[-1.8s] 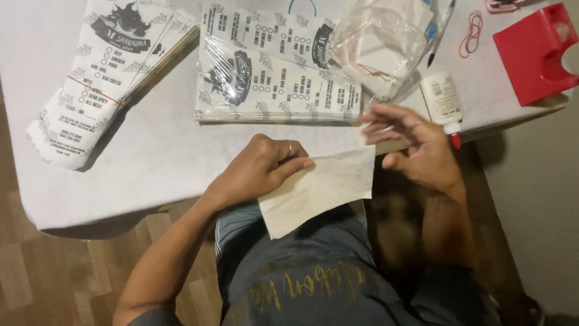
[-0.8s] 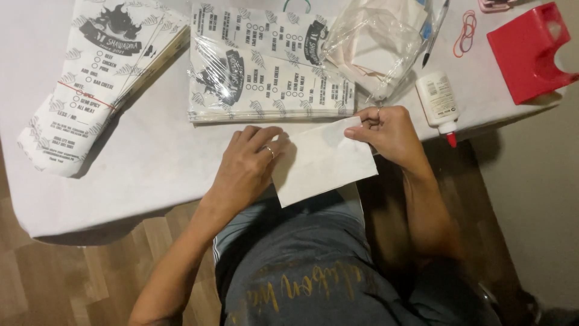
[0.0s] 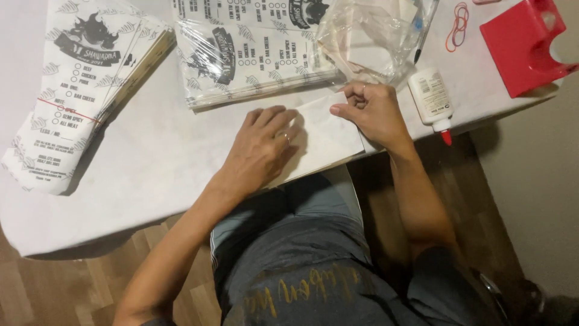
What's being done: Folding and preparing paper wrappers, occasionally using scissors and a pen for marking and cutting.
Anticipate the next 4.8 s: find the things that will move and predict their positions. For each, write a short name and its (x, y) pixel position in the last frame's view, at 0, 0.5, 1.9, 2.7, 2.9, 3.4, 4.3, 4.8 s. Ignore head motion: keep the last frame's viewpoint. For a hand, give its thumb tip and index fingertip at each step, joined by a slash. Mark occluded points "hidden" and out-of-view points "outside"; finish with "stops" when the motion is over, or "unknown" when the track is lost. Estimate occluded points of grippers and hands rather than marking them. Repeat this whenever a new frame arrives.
clear ballpoint pen with black tip: (427, 27) (427, 26) (331, 170) (319, 175) (320, 174) stops
left hand: (299, 142)/(295, 127) (279, 149)/(280, 135) (274, 169)/(275, 140) stops
right hand: (332, 108)/(340, 104) (428, 37)/(436, 43) (288, 176)/(298, 168) (280, 176)/(290, 177) (283, 176)/(292, 179) (284, 174)/(293, 178) stops

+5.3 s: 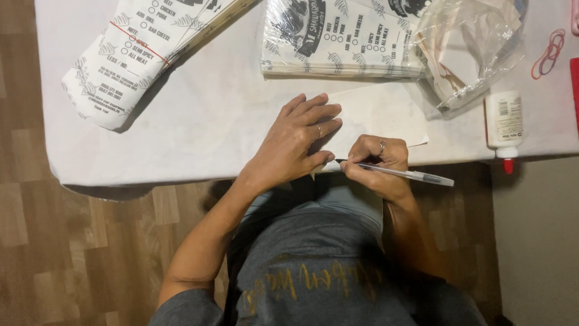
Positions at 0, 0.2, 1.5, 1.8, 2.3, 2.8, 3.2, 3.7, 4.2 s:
clear ballpoint pen with black tip: (395, 171) (400, 171) (405, 171) (407, 171) (411, 169) (414, 171) (412, 172) (424, 170) (518, 173)
right hand: (341, 160)/(353, 166) (343, 161)/(355, 167) (349, 159)/(362, 165) (351, 158)/(362, 164) (354, 157)/(366, 163) (356, 158)/(368, 163) (353, 157)/(366, 163) (362, 155)/(377, 159) (469, 138)/(475, 134)

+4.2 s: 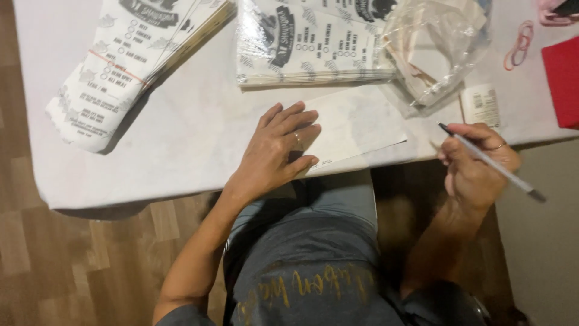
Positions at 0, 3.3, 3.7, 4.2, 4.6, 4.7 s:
plain white paper sheet: (346, 129) (212, 249) (231, 197) (271, 133) (266, 132) (266, 133)
clear ballpoint pen with black tip: (492, 162) hidden (514, 69) stops
left hand: (318, 159)/(318, 128) (171, 237)/(159, 230) (189, 152)/(172, 150) (239, 95)/(231, 89) (227, 105)/(225, 98) (219, 112)/(215, 103)
right hand: (447, 132)/(453, 127) (392, 103)/(384, 93) (405, 119)/(404, 108) (399, 130)/(395, 118) (393, 126)/(390, 119) (395, 125)/(392, 116)

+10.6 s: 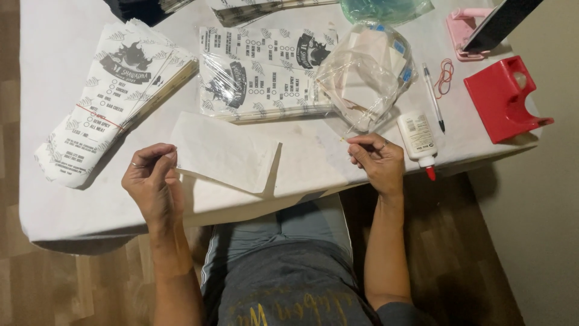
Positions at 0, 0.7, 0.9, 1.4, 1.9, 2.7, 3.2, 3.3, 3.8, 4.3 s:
plain white paper sheet: (224, 152) (265, 159) (283, 160) (284, 162) (288, 171) (234, 125) (237, 126) (243, 130) (274, 139) (255, 137)
left hand: (176, 154)/(166, 150) (227, 155)/(215, 151) (244, 161)/(235, 153) (242, 161)/(242, 156) (258, 196)/(261, 169) (221, 164)/(182, 133) (271, 176)/(231, 156) (281, 180)/(242, 157) (255, 167)/(225, 144) (204, 159)/(181, 148)
right hand: (351, 146)/(351, 141) (344, 149)/(347, 144) (344, 146)/(347, 144) (281, 191)/(285, 173) (308, 185)/(304, 190) (387, 164)/(387, 167) (316, 196)/(325, 155) (300, 206)/(319, 154) (323, 180)/(330, 154) (341, 161)/(346, 148)

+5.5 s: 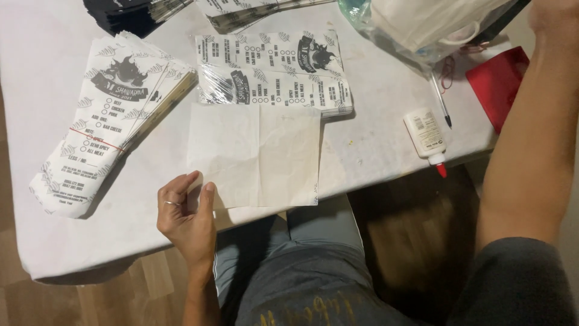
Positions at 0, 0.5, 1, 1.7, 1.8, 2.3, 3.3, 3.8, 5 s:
clear plastic bag of paper pieces: (430, 23) (395, 9) (394, 20) (393, 35) (393, 32) (398, 25) (405, 20) (396, 27) (382, 40)
left hand: (209, 183)/(194, 174) (293, 87)/(298, 76) outside (358, 48)/(357, 13) (355, 46)/(358, 8) (372, 51)/(387, 20) (402, 68)/(405, 51) (399, 80)/(394, 47) (355, 108)/(350, 102)
right hand: (397, 50)/(400, 41) (387, 37)/(389, 30) (396, 13)/(396, 6) (405, 48)/(392, 43) (398, 63)/(380, 37) (400, 15)/(406, 1) (415, 12)/(415, 14) (426, 3)/(429, 9) (457, 159)/(474, 141)

